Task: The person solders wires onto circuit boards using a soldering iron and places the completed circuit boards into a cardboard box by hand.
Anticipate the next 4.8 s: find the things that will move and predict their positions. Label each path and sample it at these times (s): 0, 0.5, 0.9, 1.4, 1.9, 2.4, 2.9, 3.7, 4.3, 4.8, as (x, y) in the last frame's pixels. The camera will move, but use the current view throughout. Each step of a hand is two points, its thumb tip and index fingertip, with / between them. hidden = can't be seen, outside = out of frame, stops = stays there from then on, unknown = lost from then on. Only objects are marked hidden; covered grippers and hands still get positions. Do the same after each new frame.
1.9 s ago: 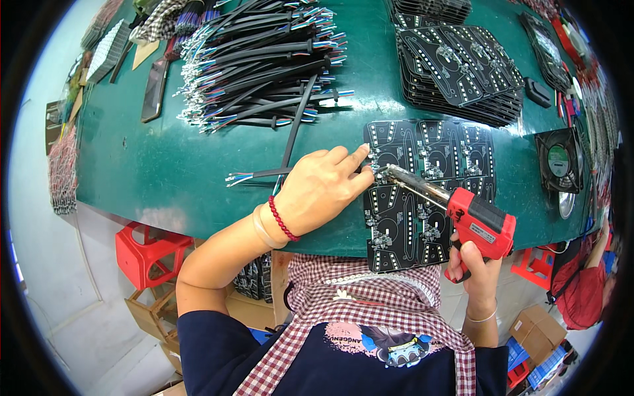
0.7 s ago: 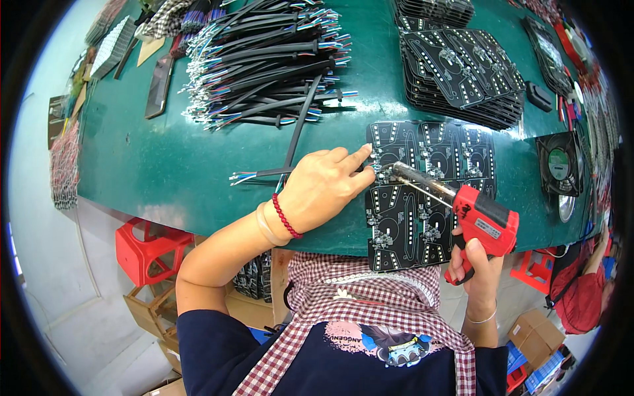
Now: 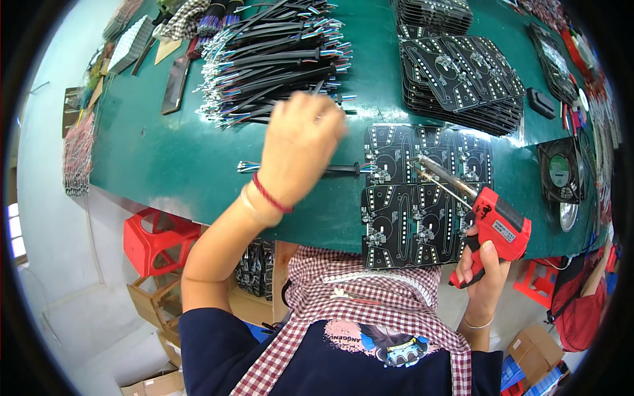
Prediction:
red soldering gun: (494, 218) (517, 222) (521, 226) (518, 222) (508, 221) (493, 221) (490, 223) (488, 225) stops
black sleeved cable with colored wires: (318, 91) (323, 127) (328, 155) (320, 168) (322, 173) (325, 173) (325, 175) (328, 168) (332, 160) (334, 160)
left hand: (340, 132)/(339, 117) (324, 86)/(348, 71) (378, 169)/(403, 166) (383, 174)/(409, 165) (386, 176)/(411, 170) stops
right hand: (486, 241)/(472, 229) (510, 243)/(495, 232) (514, 248)/(498, 235) (511, 243)/(496, 232) (501, 243)/(489, 232) (481, 244)/(475, 234) (483, 240)/(474, 247) (477, 246)/(472, 244) (481, 249)/(474, 239) (475, 250)/(468, 247)

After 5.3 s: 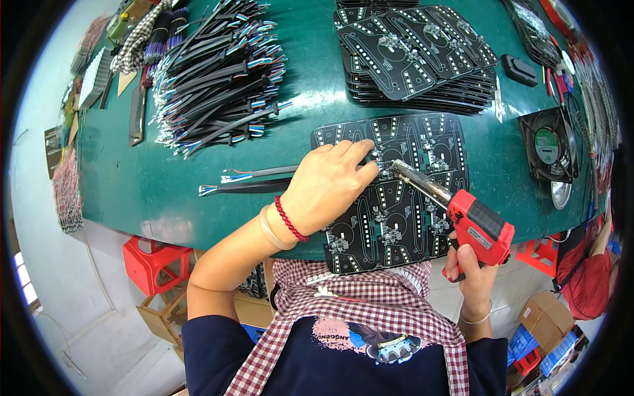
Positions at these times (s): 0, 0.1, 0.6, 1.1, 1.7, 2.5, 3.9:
red soldering gun: (473, 220) (473, 220) (468, 220) (478, 218) (471, 220) (482, 203) (496, 201)
right hand: (462, 245)/(455, 232) (461, 244)/(454, 234) (457, 242)/(450, 260) (466, 243)/(459, 230) (460, 241)/(454, 249) (474, 228)/(467, 227) (489, 227)/(476, 217)

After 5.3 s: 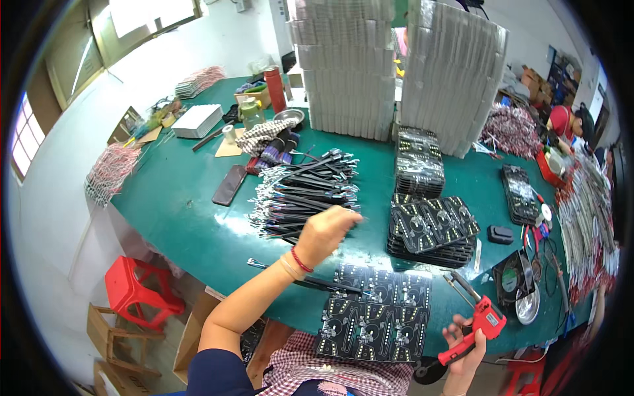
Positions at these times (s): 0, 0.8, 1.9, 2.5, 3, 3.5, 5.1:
red soldering gun: (484, 316) (493, 309) (453, 335) (447, 339) (450, 340) (447, 340) (453, 335)
black sleeved cable with colored wires: (293, 241) (364, 276) (347, 282) (348, 281) (350, 279) stops
left hand: (350, 224)/(358, 217) (398, 296)/(395, 291) (380, 297)/(398, 292) stops
right hand: (481, 328)/(469, 322) (492, 315)/(476, 312) (444, 348)/(439, 345) (439, 349)/(433, 354) (440, 353)/(438, 348) (438, 351)/(432, 358) (445, 348)/(441, 346)

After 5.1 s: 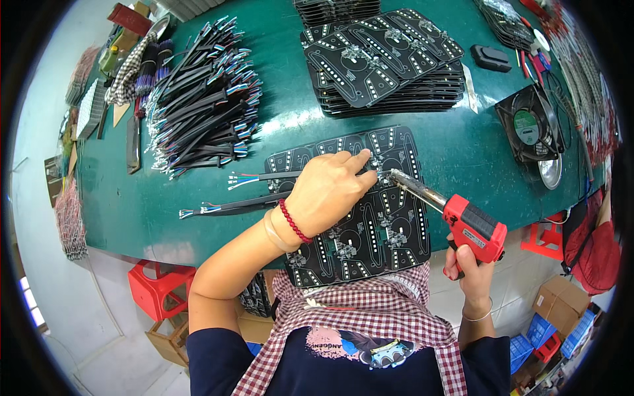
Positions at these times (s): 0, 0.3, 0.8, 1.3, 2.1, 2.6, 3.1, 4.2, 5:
red soldering gun: (468, 222) (467, 221) (479, 214) (478, 204) (475, 206) (476, 204) (485, 204) (512, 233) (425, 267)
black sleeved cable with colored wires: (296, 174) (297, 174) (299, 175) (300, 178) (300, 182) stops
black sleeved cable with colored wires: hidden hidden hidden hidden hidden hidden hidden (154, 134) (226, 257)
left hand: (353, 186)/(370, 175) (354, 185)/(370, 175) (355, 186)/(371, 174) (355, 187)/(370, 174) (360, 189)/(369, 175) (360, 188)/(370, 175) (361, 188)/(371, 173) (119, 116)/(119, 108) (277, 257)/(287, 246)
right hand: (460, 245)/(453, 235) (458, 245)/(452, 239) (471, 239)/(462, 226) (473, 227)/(466, 224) (473, 228)/(465, 230) (474, 225)/(465, 227) (484, 228)/(469, 219) (508, 250)/(486, 237) (422, 293)/(408, 270)

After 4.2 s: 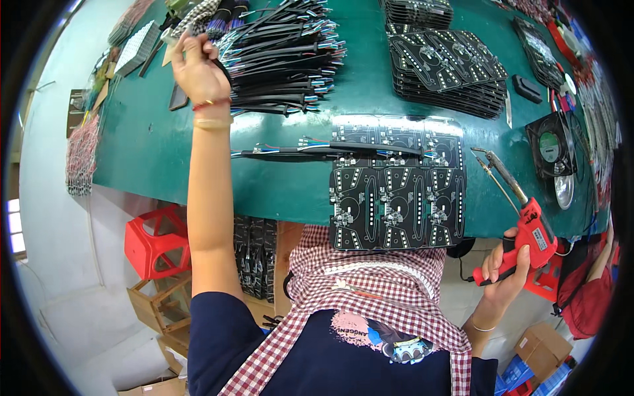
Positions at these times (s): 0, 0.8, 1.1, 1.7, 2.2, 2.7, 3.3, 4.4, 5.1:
red soldering gun: (533, 228) (458, 250) (438, 248) (432, 254) (439, 255) (433, 260) (434, 258) (440, 265) (433, 261)
black sleeved cable with colored wires: (221, 69) (261, 209) (265, 209) (267, 206) (266, 209) (267, 205) (268, 208) (272, 210) (273, 211)
left hand: (191, 40)/(194, 33) (316, 220)/(331, 208) (327, 220)/(335, 208) stops
right hand: (529, 243)/(511, 231) (454, 273)/(438, 255) (429, 272)/(419, 256) (422, 275)/(414, 276) (426, 277)/(419, 260) (419, 282)/(413, 273) (422, 280)/(415, 267) (425, 286)/(419, 268) (416, 284)/(411, 272)

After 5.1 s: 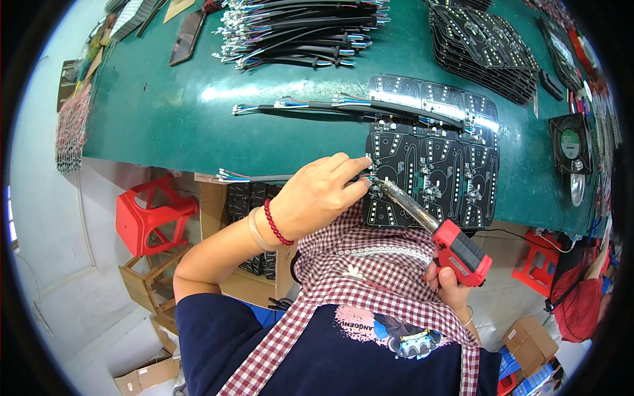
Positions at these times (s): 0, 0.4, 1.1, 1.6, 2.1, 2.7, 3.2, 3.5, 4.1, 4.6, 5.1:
red soldering gun: (456, 247) (470, 247) (460, 244) (476, 242) (505, 233) (526, 235) (527, 237) (523, 236) (509, 245) (487, 248) (481, 250)
black sleeved cable with colored wires: hidden hidden hidden hidden hidden hidden (295, 134) (297, 128) (315, 173) (321, 173) (321, 176)
left hand: (350, 192)/(363, 181) (352, 193)/(362, 182) (351, 195)/(362, 181) (350, 194)/(362, 180) (343, 69)/(356, 47) outside (377, 146)/(384, 140) (375, 140)/(381, 137) (389, 190)/(406, 182) stops
right hand: (438, 272)/(431, 258) (456, 269)/(444, 249) (447, 266)/(437, 253) (465, 265)/(450, 244) (495, 254)/(478, 233) (518, 253)/(500, 230) (521, 254)/(504, 232) (517, 254)/(499, 232) (501, 265)/(484, 245) (478, 269)/(465, 253) (469, 270)/(460, 256)

